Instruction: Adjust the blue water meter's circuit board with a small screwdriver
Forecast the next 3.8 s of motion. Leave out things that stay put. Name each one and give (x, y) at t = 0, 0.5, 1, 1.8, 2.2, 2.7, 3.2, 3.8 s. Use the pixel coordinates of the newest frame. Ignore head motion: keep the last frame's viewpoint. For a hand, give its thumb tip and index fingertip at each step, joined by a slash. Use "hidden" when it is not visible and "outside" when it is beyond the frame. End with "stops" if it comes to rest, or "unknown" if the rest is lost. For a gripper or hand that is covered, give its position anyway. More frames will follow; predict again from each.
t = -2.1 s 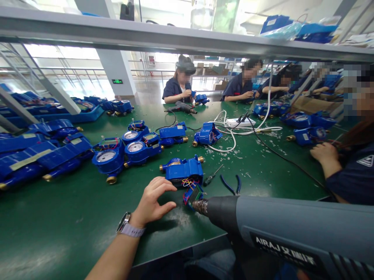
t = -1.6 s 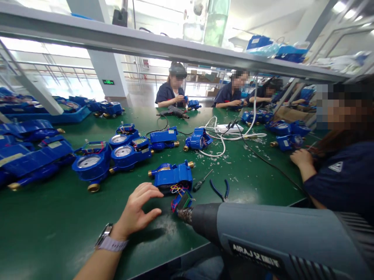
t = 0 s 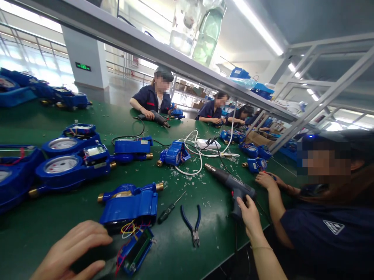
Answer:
small green-handled screwdriver: (168, 211) (168, 211) (168, 211) (184, 214) (182, 257) (163, 253) (167, 269) outside
wired circuit board in blue holder: (136, 250) (136, 250) (138, 249) (140, 245) (139, 238) (139, 240) (136, 251) (138, 257)
left hand: (103, 262)/(108, 243) outside/(119, 249) (121, 264)/(121, 259) (122, 260)/(122, 252) (135, 260)/(133, 231) (140, 263)/(142, 221) outside/(152, 229) outside/(151, 232)
right hand: (238, 196)/(242, 194) (194, 223)/(199, 210) (195, 223)/(197, 211) (186, 221)/(186, 212) (183, 262)/(177, 258) (156, 261)/(161, 258) (164, 278)/(162, 269) outside

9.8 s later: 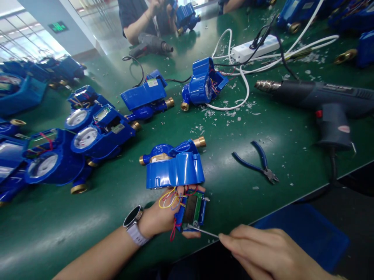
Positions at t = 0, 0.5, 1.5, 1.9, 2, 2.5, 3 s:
small green-handled screwdriver: (219, 236) (214, 236) (215, 241) (215, 238) (213, 240) (248, 199) (225, 179)
wired circuit board in blue holder: (192, 211) (191, 208) (192, 212) (192, 212) (191, 212) (194, 207) (193, 202)
left hand: (200, 236)/(204, 195) (200, 238)/(200, 188) (199, 246)/(199, 188) (200, 241)/(201, 187) (200, 241)/(199, 186) (203, 237)/(195, 178) (198, 220)/(190, 182)
right hand: (242, 238)/(219, 240) (230, 245)/(211, 239) (250, 251)/(216, 241) (248, 252)/(217, 243) (250, 258)/(217, 239) (259, 219)/(245, 201) (287, 162)/(287, 142)

